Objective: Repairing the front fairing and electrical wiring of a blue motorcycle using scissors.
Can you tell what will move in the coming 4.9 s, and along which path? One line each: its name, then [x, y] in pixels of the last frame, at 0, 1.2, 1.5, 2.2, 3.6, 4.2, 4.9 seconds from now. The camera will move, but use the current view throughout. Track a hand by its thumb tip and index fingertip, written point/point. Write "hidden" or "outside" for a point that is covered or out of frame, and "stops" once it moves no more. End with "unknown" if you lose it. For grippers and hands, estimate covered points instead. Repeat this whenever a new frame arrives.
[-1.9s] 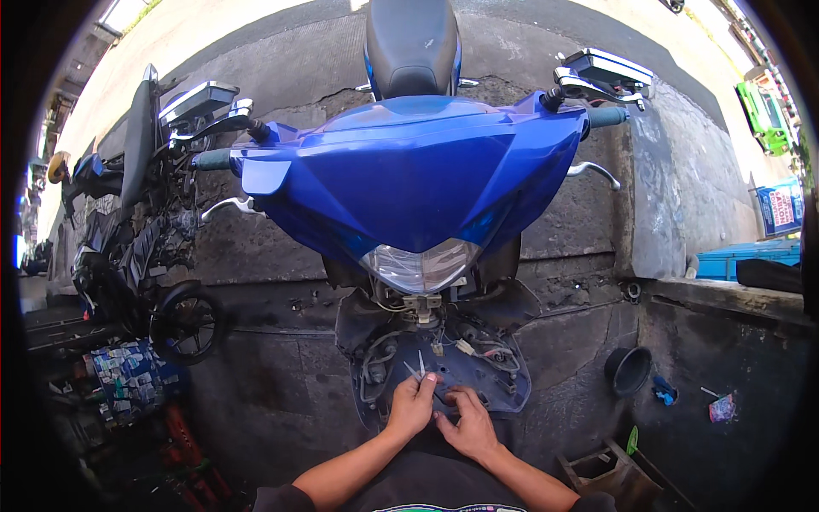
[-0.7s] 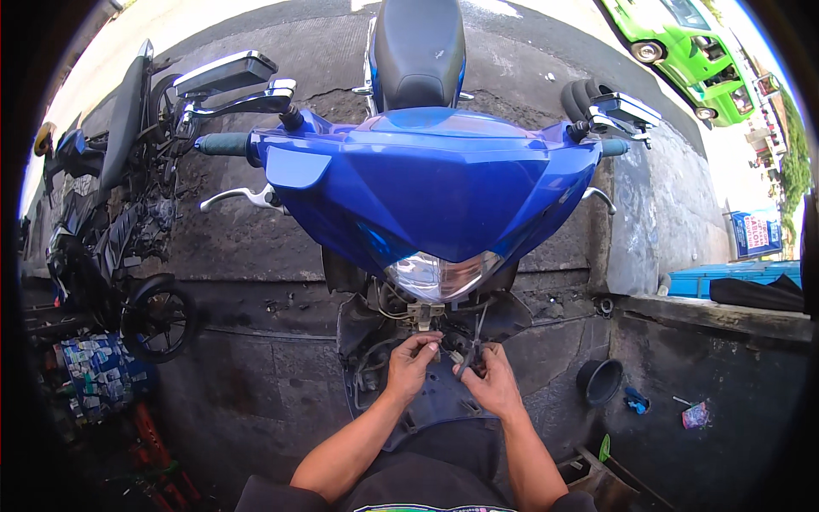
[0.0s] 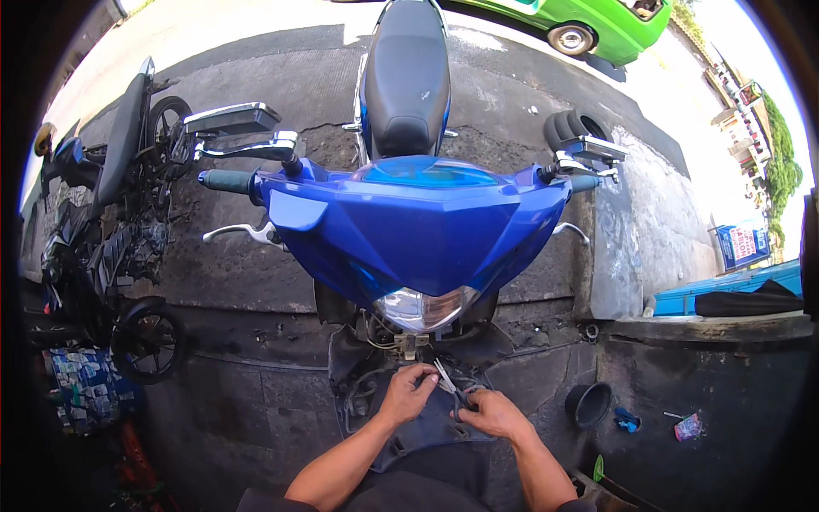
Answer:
black-handled scissors: [452, 388] [454, 387] [454, 387] [458, 381] [448, 357] [452, 384] [450, 388]
left hand: [435, 376]/[435, 371] [438, 376]/[436, 375] [448, 388]/[440, 383] [429, 371]/[435, 372] stops
right hand: [459, 413]/[474, 411] [461, 407]/[473, 400] [458, 409]/[470, 402] [444, 398]/[445, 395] [444, 373]/[445, 371] [450, 409]/[465, 407] [452, 413]/[467, 413]

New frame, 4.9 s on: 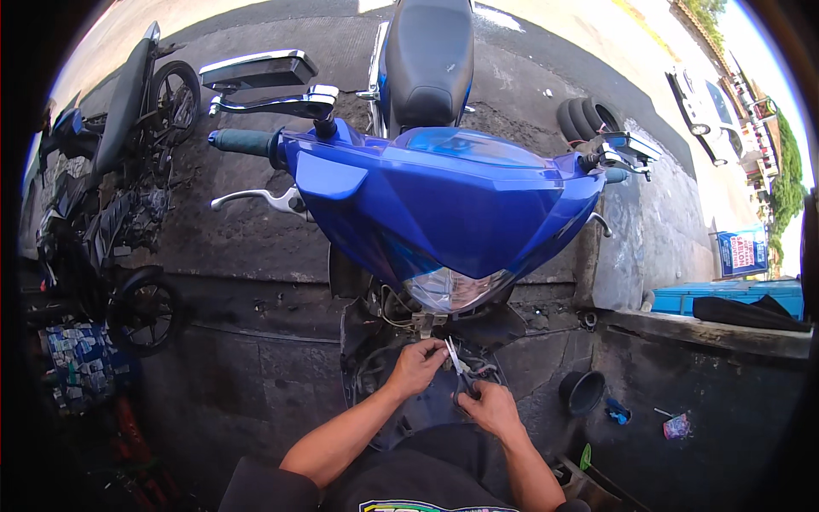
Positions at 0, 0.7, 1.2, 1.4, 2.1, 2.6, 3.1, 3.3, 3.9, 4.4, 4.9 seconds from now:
black-handled scissors: [459, 370] [461, 371] [461, 370] [462, 370] [477, 362] [461, 354] [472, 351] [532, 349] [541, 380] [474, 338] [451, 354]
wiring harness with white connector: [448, 362] [450, 363] [451, 363] [452, 363] [458, 365] [453, 362] [455, 366] [454, 366] [447, 362] [418, 360] [426, 379]
left hand: [445, 351]/[447, 349] [446, 356]/[448, 355] [446, 358]/[448, 358] [447, 358]/[448, 358] [447, 358]/[449, 357] [445, 363]/[451, 356] [446, 362]/[449, 356] [434, 362]/[438, 349] [408, 374]/[403, 364] [409, 360]/[405, 359] [426, 353]/[426, 356]
right hand: [461, 396]/[474, 396] [461, 397]/[478, 399] [465, 393]/[480, 385] [465, 392]/[480, 384] [469, 385]/[477, 381] [461, 368]/[468, 347] [475, 365]/[484, 348] [521, 355]/[533, 348] [533, 376]/[535, 374] [471, 346]/[471, 341] [445, 367]/[450, 354]

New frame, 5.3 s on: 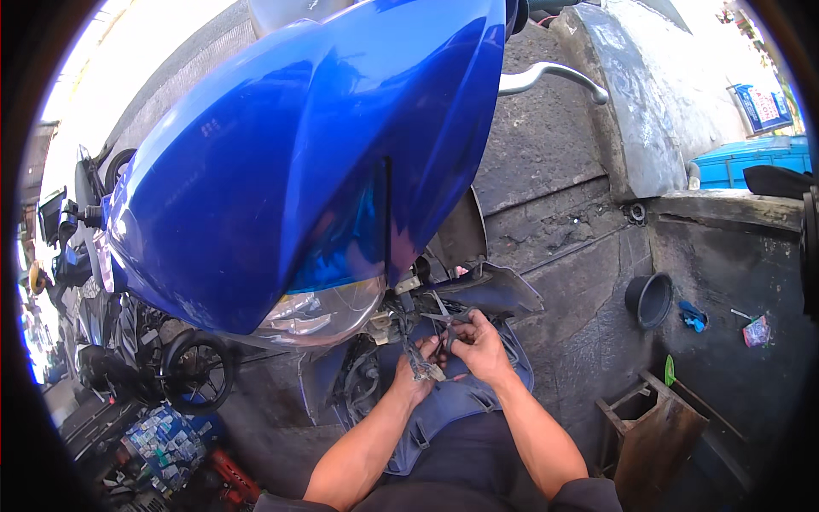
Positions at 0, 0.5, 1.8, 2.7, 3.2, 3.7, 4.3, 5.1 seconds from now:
black-handled scissors: [450, 326] [456, 322] [463, 343] [464, 349] [467, 325] [455, 319] [552, 345] [456, 411]
right hand: [451, 343]/[457, 323] [452, 338]/[461, 318] [477, 369]/[493, 366] [478, 367]/[492, 359] [471, 352]/[478, 341] [459, 338]/[467, 314] [550, 330]/[567, 325] [447, 426]/[465, 443]

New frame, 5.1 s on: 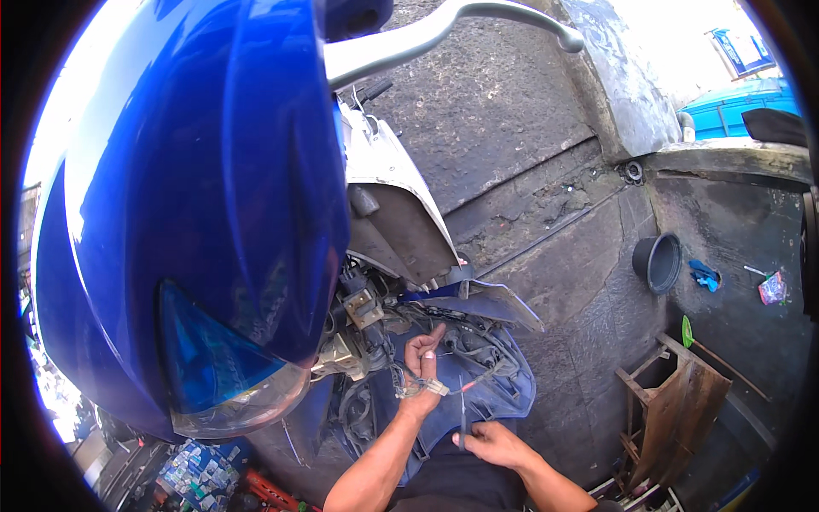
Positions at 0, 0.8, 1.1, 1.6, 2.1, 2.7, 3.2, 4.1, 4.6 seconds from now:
black-handled scissors: [462, 420] [446, 403] [451, 394] [450, 395] [456, 390] [462, 387] [461, 386] stops
left hand: [432, 348]/[434, 341] [430, 348]/[434, 337] [442, 357]/[442, 346] [441, 355]/[438, 351] [443, 349]/[444, 348] [440, 345]/[440, 343] [443, 352]/[440, 347] [440, 368]/[438, 362] [439, 371]/[435, 365]
right hand: [454, 438]/[477, 450] [437, 419]/[442, 432] [444, 413]/[465, 429] [444, 414]/[469, 428] [454, 409]/[479, 421] [463, 405]/[482, 408] [461, 404]/[481, 408] [467, 403]/[480, 396] [462, 403]/[475, 394]

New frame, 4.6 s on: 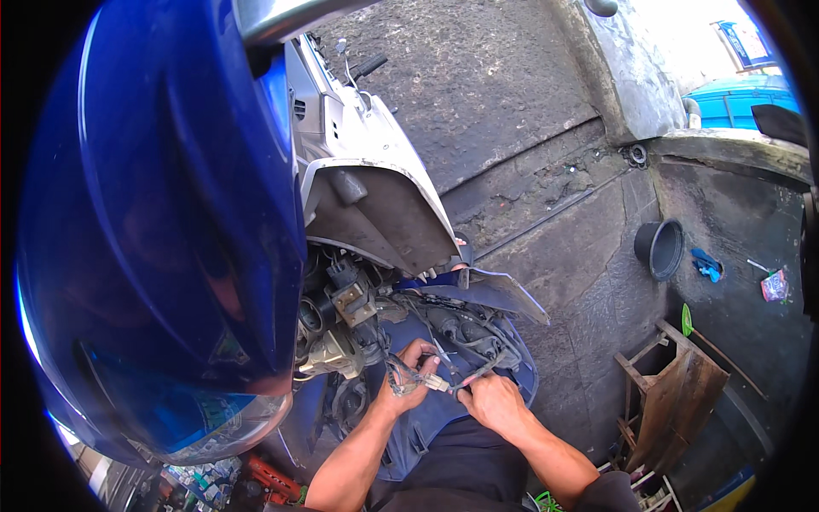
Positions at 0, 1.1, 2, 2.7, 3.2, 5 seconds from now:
black-handled scissors: [454, 371] [462, 375] [443, 354] [442, 353] [442, 350] [347, 433]
left hand: [437, 360]/[432, 355] [432, 360]/[428, 352] [428, 372]/[425, 364] [426, 370]/[421, 363] [435, 367]/[425, 366] [368, 435]/[374, 427]
right hand: [460, 393]/[474, 384] [449, 400]/[467, 390] [442, 370]/[452, 348] [442, 369]/[448, 348] [445, 368]/[454, 346] [373, 317]/[349, 296]

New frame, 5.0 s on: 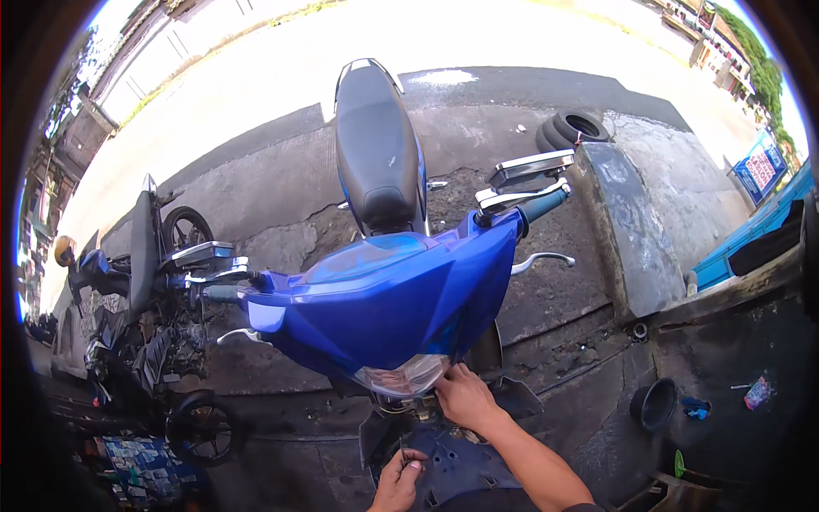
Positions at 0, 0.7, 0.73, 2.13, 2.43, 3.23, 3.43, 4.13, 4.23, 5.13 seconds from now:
black-handled scissors: [402, 457] [359, 460] [366, 457] hidden hidden hidden [361, 453] [337, 460] [339, 460] [362, 456]
front fairing panel with dark inner side: [450, 454] [450, 454] [450, 454] [460, 472] [453, 473] [452, 456] [453, 462] [437, 466] [441, 464] [461, 456]
wiring harness with white connector: hidden hidden hidden [448, 427] [448, 427] [448, 427] [448, 427] [448, 427] [448, 427] [477, 415]
roll of black electrical tape: hidden hidden hidden [570, 435] [577, 434] [581, 410] [587, 408] [590, 406] [591, 401] hidden
left hand: [417, 460]/[423, 456] [366, 460]/[367, 463] [372, 461]/[372, 465] [374, 475]/[375, 475] [370, 468]/[372, 476] [371, 452]/[380, 451] [365, 459]/[374, 461] [345, 469]/[355, 462] [348, 469]/[357, 463] [370, 468]/[373, 456]
right hand: [445, 390]/[435, 375] [576, 382]/[577, 381] [584, 386]/[584, 386] [564, 437]/[567, 436] [582, 438]/[571, 431] [589, 408]/[577, 407] [595, 405]/[581, 405] [602, 401]/[587, 406] [607, 394]/[588, 400] [478, 447]/[479, 425]

